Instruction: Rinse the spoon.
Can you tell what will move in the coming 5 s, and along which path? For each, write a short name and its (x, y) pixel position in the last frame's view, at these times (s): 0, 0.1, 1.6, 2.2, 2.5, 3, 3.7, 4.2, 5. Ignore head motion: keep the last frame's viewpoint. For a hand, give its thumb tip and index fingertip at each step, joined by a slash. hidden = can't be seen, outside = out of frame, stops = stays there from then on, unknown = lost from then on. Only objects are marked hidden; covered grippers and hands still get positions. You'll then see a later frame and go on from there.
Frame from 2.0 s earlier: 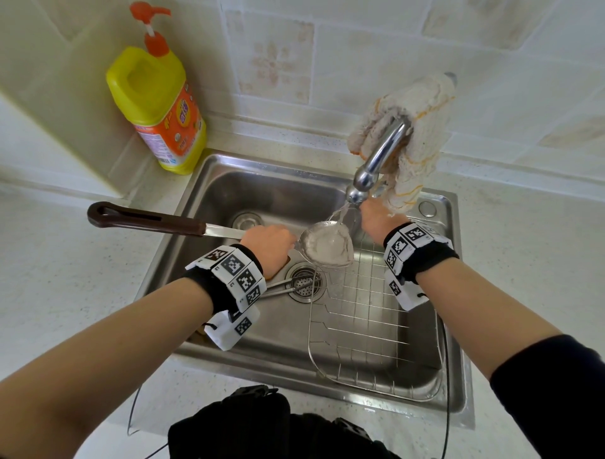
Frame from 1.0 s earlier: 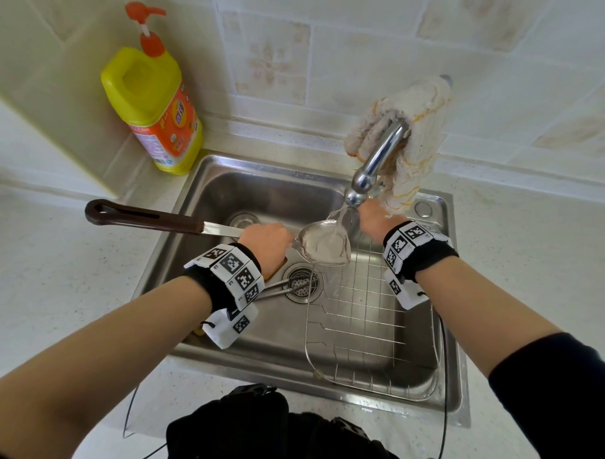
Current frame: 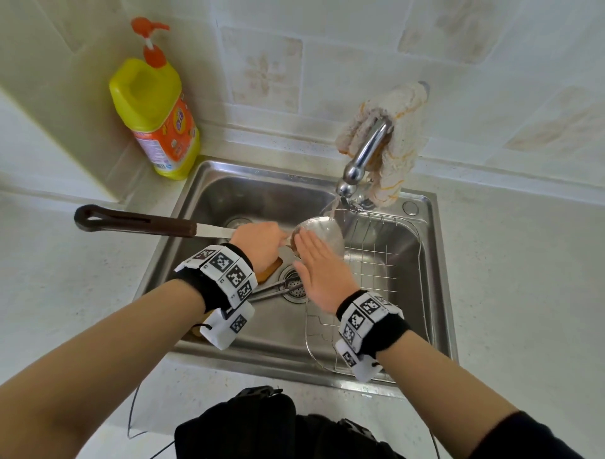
metal ladle with dark brown handle: (214, 231) (219, 237) (279, 266) (281, 260) (291, 259) (295, 249) (283, 240) (300, 260) (270, 221)
left hand: (281, 242)/(286, 243) (284, 247)/(290, 247) (329, 263)/(326, 273) (343, 268)/(333, 281) (363, 264)/(343, 278) (273, 241)/(266, 235) (317, 239)/(324, 236) (241, 241)/(257, 249) (256, 205)/(252, 201)
right hand: (293, 261)/(298, 232) (315, 247)/(324, 220) (350, 255)/(362, 233) (386, 269)/(400, 266) (390, 274)/(382, 275) (382, 250)/(374, 247) (390, 240)/(377, 232) (412, 263)/(403, 261) (352, 252)/(359, 261)

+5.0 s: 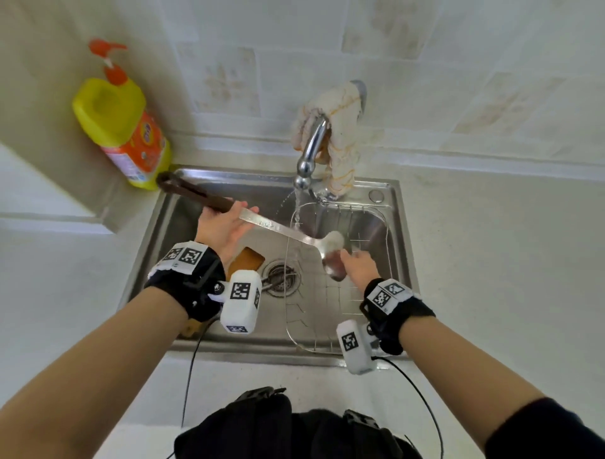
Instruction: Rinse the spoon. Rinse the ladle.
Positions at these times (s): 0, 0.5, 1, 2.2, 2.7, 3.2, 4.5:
metal ladle with dark brown handle: (257, 220) (253, 205) (263, 276) (187, 186) (223, 193) (357, 283) (117, 353)
left hand: (241, 205)/(237, 201) (284, 231)/(286, 216) (278, 269)/(307, 264) (252, 214)/(253, 212) (275, 211)/(264, 202) (310, 239)/(307, 257) (264, 284)/(261, 269)
right hand: (341, 249)/(348, 257) (293, 237)/(279, 255) (315, 251)/(294, 270) (287, 245)/(284, 228) (293, 234)/(308, 254) (346, 252)/(366, 274) (289, 302)/(292, 314)

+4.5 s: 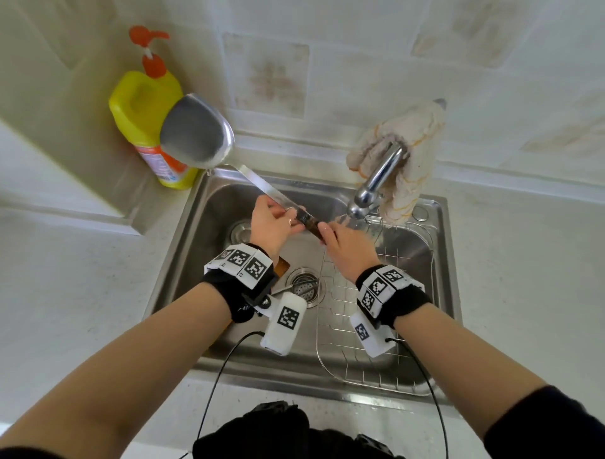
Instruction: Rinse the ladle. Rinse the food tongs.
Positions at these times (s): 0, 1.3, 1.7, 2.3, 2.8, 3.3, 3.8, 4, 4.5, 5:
metal ladle with dark brown handle: (271, 191) (250, 201) (263, 212) (309, 203) stops
stainless steel food tongs: (279, 292) (279, 292) (279, 292) (279, 292) (279, 292) (279, 292) (260, 190) (267, 190) (275, 208) (293, 181)
left hand: (290, 211)/(284, 199) (279, 271)/(285, 272) (286, 283)/(291, 281) (267, 241)/(262, 241) (220, 232)/(215, 214) (207, 225)/(201, 225) (255, 187)/(254, 188) (256, 192)/(259, 193) (268, 211)/(264, 217) (284, 191)/(287, 188)
right hand: (319, 224)/(322, 237) (306, 268)/(305, 281) (331, 269)/(336, 277) (325, 251)/(328, 256) (293, 213)/(298, 209) (287, 177)/(294, 172) (343, 166)/(345, 161) (355, 164)/(357, 162) (369, 189)/(371, 191) (310, 209)/(315, 208)

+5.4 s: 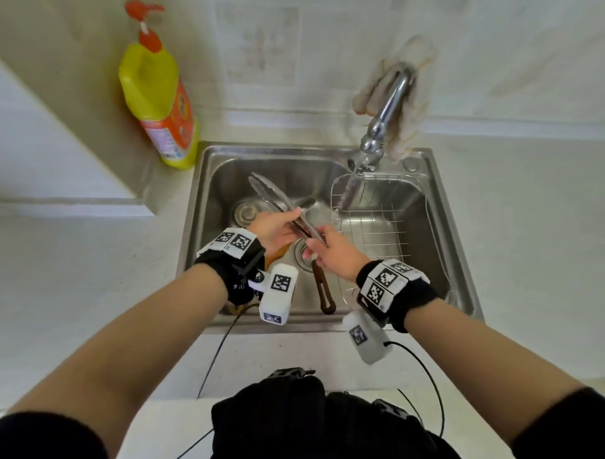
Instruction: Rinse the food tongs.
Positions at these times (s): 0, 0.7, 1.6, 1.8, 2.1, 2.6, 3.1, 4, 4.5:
stainless steel food tongs: (288, 208) (263, 194) (267, 171) (279, 199) (305, 192) (305, 203) (308, 202) (306, 206) (307, 210)
left hand: (303, 212)/(308, 217) (268, 198)/(275, 201) (267, 174)/(273, 181) (273, 193)/(273, 202) (305, 212)/(305, 214) (285, 216)/(283, 225) (290, 213)/(287, 213) (291, 202)/(287, 210) (300, 200)/(294, 212)
right hand: (306, 239)/(308, 236) (296, 217)/(304, 237) (307, 211)/(304, 226) (297, 204)/(298, 213) (313, 197)/(311, 209) (337, 178)/(334, 186) (354, 179)/(339, 186) (345, 210)/(342, 161) (341, 218)/(333, 168)

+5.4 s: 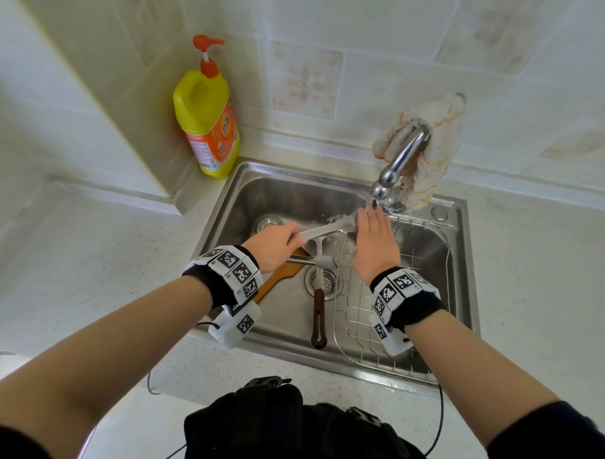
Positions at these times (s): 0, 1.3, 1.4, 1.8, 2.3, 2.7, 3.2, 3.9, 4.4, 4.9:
stainless steel food tongs: (315, 243) (325, 228) (325, 229) (330, 228) (328, 226) (322, 229) (321, 225) (333, 232) (325, 230) (367, 243)
left hand: (305, 234)/(300, 242) (301, 251)/(299, 237) (301, 251)/(299, 238) (306, 250)/(304, 236) (303, 248)/(302, 236) (297, 250)/(295, 238) (295, 249)/(290, 234) (313, 238)/(306, 241) (312, 232)/(296, 246) (358, 243)/(339, 254)
right hand: (356, 243)/(361, 198) (354, 261)/(348, 222) (353, 263)/(347, 223) (360, 261)/(353, 222) (351, 265)/(343, 225) (354, 260)/(351, 221) (357, 254)/(355, 224) (375, 223)/(371, 225) (358, 223)/(380, 197) (387, 238)/(402, 216)

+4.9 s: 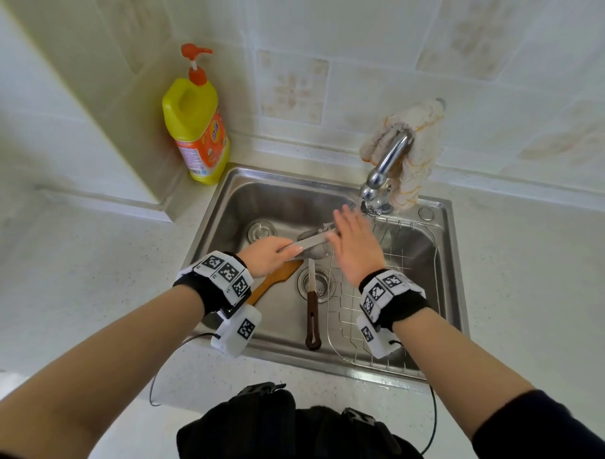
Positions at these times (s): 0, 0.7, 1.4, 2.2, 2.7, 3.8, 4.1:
stainless steel food tongs: (310, 243) (297, 234) (278, 213) (280, 231) (292, 228) (293, 232) (300, 240)
left hand: (302, 246)/(287, 261) (281, 231)/(287, 224) (262, 202)/(245, 189) (277, 221)/(279, 223) (291, 226)/(282, 221) (279, 223)/(282, 214) (292, 229)/(298, 217)
right hand: (326, 233)/(334, 210) (318, 237)/(322, 239) (300, 223)/(305, 215) (279, 225)/(281, 217) (295, 227)/(301, 220) (303, 230)/(306, 227) (301, 237)/(309, 238)

